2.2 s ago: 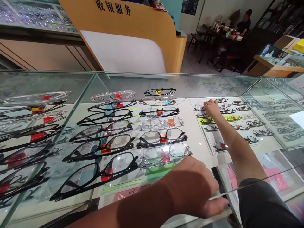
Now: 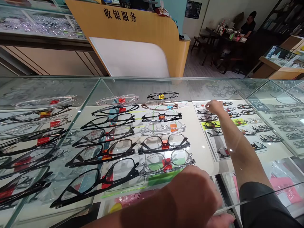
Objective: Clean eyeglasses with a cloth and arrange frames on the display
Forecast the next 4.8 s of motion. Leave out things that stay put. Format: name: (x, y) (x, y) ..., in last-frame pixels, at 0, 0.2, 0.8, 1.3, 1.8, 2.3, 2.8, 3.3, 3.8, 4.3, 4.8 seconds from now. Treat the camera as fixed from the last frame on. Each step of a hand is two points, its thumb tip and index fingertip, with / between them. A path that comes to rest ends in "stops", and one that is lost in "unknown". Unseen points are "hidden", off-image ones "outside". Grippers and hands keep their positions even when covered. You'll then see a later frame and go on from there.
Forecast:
clear glasses with red tag: (167, 163) (167, 163) (167, 163) (167, 163) (167, 163) (167, 163) (167, 163) (169, 175) (164, 191) hidden (159, 206)
black round glasses with orange tag: (165, 144) (165, 144) (165, 144) (165, 144) (165, 144) (165, 144) (165, 144) (169, 148) (170, 150) outside (168, 161)
left hand: outside/(204, 210) outside/(204, 209) (233, 226)/(205, 209) (234, 220)/(208, 204) outside outside/(2, 220) outside/(10, 220) outside/(18, 220) outside/(13, 224) outside/(20, 220) outside/(23, 219)

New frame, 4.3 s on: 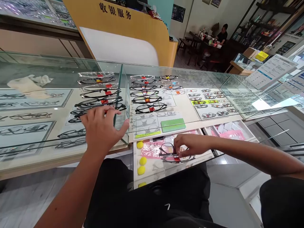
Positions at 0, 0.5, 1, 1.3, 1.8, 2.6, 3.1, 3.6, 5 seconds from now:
clear glasses with red tag: (177, 159) (174, 124) stops
black round glasses with orange tag: (173, 150) (172, 116) stops
clear glasses with orange tag: (171, 92) (171, 92) (171, 92) (171, 92) (171, 92) (171, 92) (171, 92) (171, 92) (175, 140)
slim black glasses with red tag: (170, 87) (170, 87) (170, 87) (170, 87) (170, 87) (170, 87) (170, 87) (170, 87) (174, 133)
right hand: (179, 158)/(180, 157) (174, 121)/(173, 122) (173, 124)/(175, 124) (172, 124)/(174, 123) (170, 119)/(171, 119) (183, 123)/(182, 129) (178, 88)/(175, 87) (174, 90)/(173, 92) (184, 137)/(183, 138)

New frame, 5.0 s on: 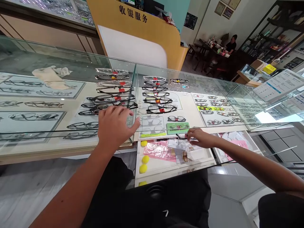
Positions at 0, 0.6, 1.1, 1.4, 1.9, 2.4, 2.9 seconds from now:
clear glasses with orange tag: (181, 143) (177, 110) stops
slim black glasses with red tag: (182, 137) (178, 105) (177, 105) (177, 102) (176, 103) (176, 104) (176, 102)
right hand: (190, 142)/(188, 143) (179, 111)/(178, 111) (176, 112)/(175, 113) (176, 109)/(176, 110) (177, 107)/(173, 104) (178, 107)/(174, 106) (179, 141)/(180, 141)

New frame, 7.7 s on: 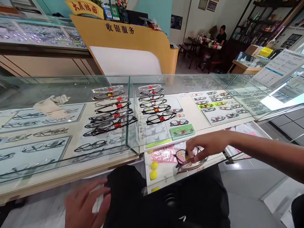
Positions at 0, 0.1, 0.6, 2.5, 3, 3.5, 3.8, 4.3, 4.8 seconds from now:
brown glasses with blue tag: (191, 166) (185, 169) (181, 115) (173, 106) stops
black glasses with yellow tag: (187, 156) (181, 161) (180, 110) (170, 100) stops
left hand: (106, 191)/(109, 188) (111, 173)/(113, 171) (145, 137)/(146, 139) unknown
right hand: (195, 162)/(193, 165) (189, 166)/(186, 168) (179, 115)/(177, 114) (172, 100)/(168, 100) (163, 103)/(160, 105) unknown

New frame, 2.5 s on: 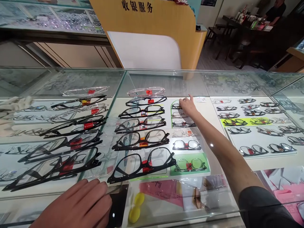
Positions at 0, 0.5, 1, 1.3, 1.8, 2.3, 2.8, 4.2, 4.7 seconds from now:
thick black glasses with red tag: (143, 165) (143, 165) (143, 165) (143, 165) (152, 160) (147, 171) outside (154, 165) (155, 165)
thick black glasses with orange tag: (141, 140) (141, 140) (141, 140) (147, 140) (156, 139) (154, 146) outside (157, 149) (156, 145)
right hand: (185, 106)/(180, 105) (169, 116)/(165, 116) unknown

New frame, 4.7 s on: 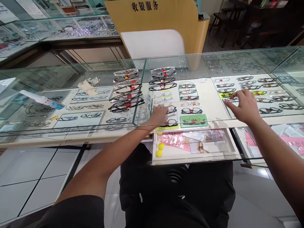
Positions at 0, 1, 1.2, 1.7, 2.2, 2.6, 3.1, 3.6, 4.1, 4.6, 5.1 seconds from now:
dark glasses with red tag: (163, 86) (163, 86) (163, 86) (163, 86) (163, 88) (163, 88) (164, 87) (164, 87) (164, 87) (159, 88) (169, 165)
black oval glasses: (162, 80) (162, 80) (162, 80) (162, 80) (162, 80) (162, 80) (163, 82) (164, 82) (164, 81) (158, 80) (167, 154)
left hand: (167, 117)/(167, 115) (169, 123)/(169, 121) (162, 142)/(157, 147) (95, 103)/(97, 104) (98, 103)/(98, 104) stops
right hand: (225, 102)/(230, 100) (226, 101)/(230, 100) (227, 102)/(231, 101) (165, 85)/(165, 84) (160, 89)/(162, 87) (161, 89)/(163, 86) (162, 88)/(163, 87) (162, 88)/(164, 87) (163, 88)/(164, 87) (158, 90)/(159, 90) (169, 165)/(172, 162)

